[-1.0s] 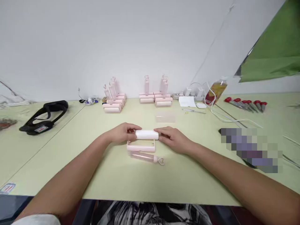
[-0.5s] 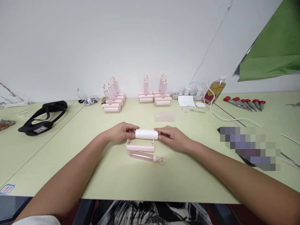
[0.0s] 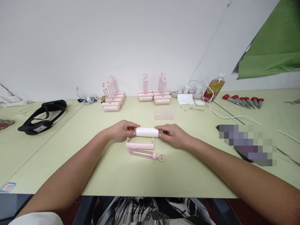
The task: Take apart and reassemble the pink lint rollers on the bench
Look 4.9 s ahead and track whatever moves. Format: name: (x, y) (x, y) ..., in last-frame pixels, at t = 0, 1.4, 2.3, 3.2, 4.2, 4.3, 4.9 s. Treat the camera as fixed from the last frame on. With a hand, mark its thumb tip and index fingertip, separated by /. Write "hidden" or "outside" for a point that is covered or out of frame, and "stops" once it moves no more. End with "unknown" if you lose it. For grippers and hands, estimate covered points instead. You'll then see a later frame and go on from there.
white adhesive roll: (147, 133) (146, 131) (181, 112) (176, 111) stops
pink roller frame: (140, 146) (140, 146) (140, 146) (140, 146) (147, 128) (151, 120) (168, 122)
round pink end cap: hidden (156, 133) (170, 123) stops
left hand: (137, 134)/(142, 131) (134, 132)/(140, 128) (148, 131)/(155, 127) (167, 126)/(168, 126) (145, 126)/(142, 130) (148, 118)/(146, 123) (167, 121)/(165, 120)
right hand: (160, 135)/(153, 129) (156, 132)/(153, 132) (181, 106)/(186, 107) (173, 104)/(178, 107) (157, 135)/(154, 126) (156, 140)/(153, 131) (157, 144)/(153, 132)

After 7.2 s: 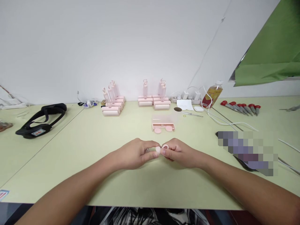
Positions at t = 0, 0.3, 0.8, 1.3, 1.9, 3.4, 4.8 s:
translucent pink handle tube: (149, 151) (147, 139) (144, 150) (164, 135) (178, 121) stops
pink heart-loop handle cap: (162, 149) (172, 136) (181, 124) (182, 123) hidden hidden hidden
pink roller frame: (111, 112) (111, 112) (111, 112) (111, 112) (111, 112) hidden (113, 119)
translucent pink handle tube: (107, 99) (107, 99) (107, 99) (107, 99) (107, 99) hidden (100, 114)
pink heart-loop handle cap: (105, 91) (105, 91) (105, 91) (105, 91) (105, 91) hidden (87, 108)
left hand: (159, 155)/(158, 153) (148, 140)/(148, 141) (148, 136)/(141, 139) (155, 138)/(155, 142) (159, 149)/(157, 152) unknown
right hand: (159, 153)/(172, 160) (183, 121)/(198, 125) (181, 124)/(191, 128) (160, 141)/(160, 137) (176, 123)/(176, 123) (193, 115)/(203, 102) (140, 124)/(138, 116)

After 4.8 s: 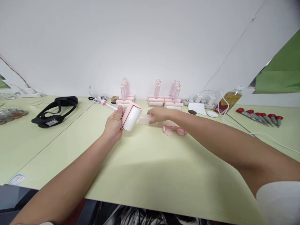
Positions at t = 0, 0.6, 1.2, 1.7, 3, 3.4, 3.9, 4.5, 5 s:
white adhesive roll: (132, 118) (179, 134) (173, 156) (166, 150) (170, 144) (169, 145) (169, 143) (168, 138) (168, 136)
pink roller frame: (127, 116) (171, 134) (169, 164) (164, 162) (163, 158) stops
translucent pink handle tube: (115, 109) (154, 130) (157, 181) (154, 181) (154, 174) stops
pink heart-loop handle cap: (104, 103) (138, 128) (145, 200) (144, 205) (147, 194) stops
round pink end cap: hidden hidden hidden hidden hidden hidden (155, 140) (151, 132) (145, 137)
left hand: (123, 105)/(124, 113) (154, 135)/(155, 132) (165, 144)/(159, 142) (158, 148)/(152, 141) (158, 145)/(161, 138) (157, 146)/(161, 139) (155, 143)/(160, 137) (153, 131)/(154, 127) (150, 130)/(151, 127)
right hand: (150, 124)/(147, 115) (169, 131)/(167, 129) (163, 158)/(161, 154) (159, 155)/(156, 152) (167, 153)/(159, 139) (166, 154)/(159, 141) (165, 151)/(159, 139) (166, 142)/(162, 134) (169, 142)/(162, 131)

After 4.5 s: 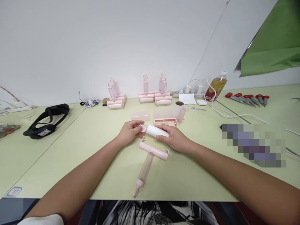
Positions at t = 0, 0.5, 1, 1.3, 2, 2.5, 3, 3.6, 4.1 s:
white adhesive roll: (157, 132) (157, 130) (152, 128) (152, 128) (138, 116) (122, 114) stops
pink roller frame: (154, 151) (154, 151) (154, 151) (154, 151) (154, 151) (154, 151) (154, 151) (153, 151) (157, 137)
translucent pink handle tube: (146, 167) (146, 167) (146, 167) (146, 167) (146, 167) (146, 167) (146, 167) (146, 168) (150, 139)
round pink end cap: (143, 128) (138, 134) (137, 134) (137, 135) (137, 135) (137, 135) (137, 133) (138, 131) (137, 130)
round pink end cap: hidden hidden (163, 134) (163, 135) (156, 126) (146, 130) stops
left hand: (144, 127)/(145, 124) (141, 126)/(142, 124) (145, 126)/(143, 127) (145, 126)/(143, 128) (130, 115)/(128, 118) (121, 110)/(122, 113) (136, 132)/(134, 130) (139, 130)/(135, 135) (154, 143)/(149, 144)
right hand: (157, 137)/(154, 129) (159, 135)/(153, 126) (162, 136)/(154, 124) (161, 135)/(153, 124) (156, 125)/(156, 126) (149, 131)/(151, 135) (150, 132)/(144, 136) (149, 148)/(157, 150) (159, 137)/(164, 140)

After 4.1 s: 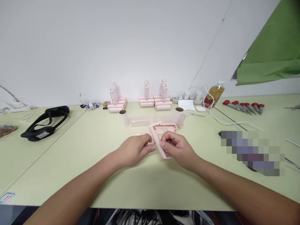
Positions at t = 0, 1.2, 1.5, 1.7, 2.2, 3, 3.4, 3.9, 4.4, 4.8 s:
pink roller frame: (158, 142) (162, 130) (142, 122) (140, 126) stops
translucent pink handle tube: (151, 144) (145, 140) (147, 145) (147, 146) (147, 143) (147, 144) (147, 144) (145, 143) stops
left hand: (154, 149)/(149, 149) (148, 147)/(144, 144) (149, 149)/(148, 140) (149, 149)/(148, 136) (149, 146)/(147, 137) (148, 146)/(146, 137) (148, 146)/(146, 137) (148, 145)/(146, 135) (149, 142)/(145, 135) (148, 143)/(145, 140)
right hand: (160, 142)/(165, 145) (158, 130)/(159, 133) (145, 122)/(145, 123) (143, 126)/(144, 127) (145, 128)/(145, 128) (154, 138)/(150, 136) (155, 134)/(149, 127) (154, 136)/(149, 130) (153, 137)/(148, 135) (155, 137)/(148, 132)

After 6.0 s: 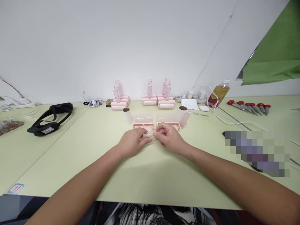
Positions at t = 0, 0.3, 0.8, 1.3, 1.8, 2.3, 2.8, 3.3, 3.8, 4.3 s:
translucent pink handle tube: (150, 134) (148, 142) (150, 140) (152, 131) (130, 120) stops
left hand: (151, 139)/(146, 138) (144, 143)/(141, 143) (147, 140)/(139, 144) (128, 131)/(126, 131) (124, 128)/(125, 126) (129, 127)/(127, 125) (129, 129)/(126, 122) (128, 131)/(125, 123) (128, 131)/(123, 124) (129, 130)/(122, 123)
right hand: (154, 133)/(157, 133) (155, 144)/(157, 144) (151, 145)/(156, 145) (156, 133)/(155, 130) (131, 115)/(132, 111) (130, 120)/(132, 112) (134, 125)/(134, 115) (153, 151)/(151, 151) stops

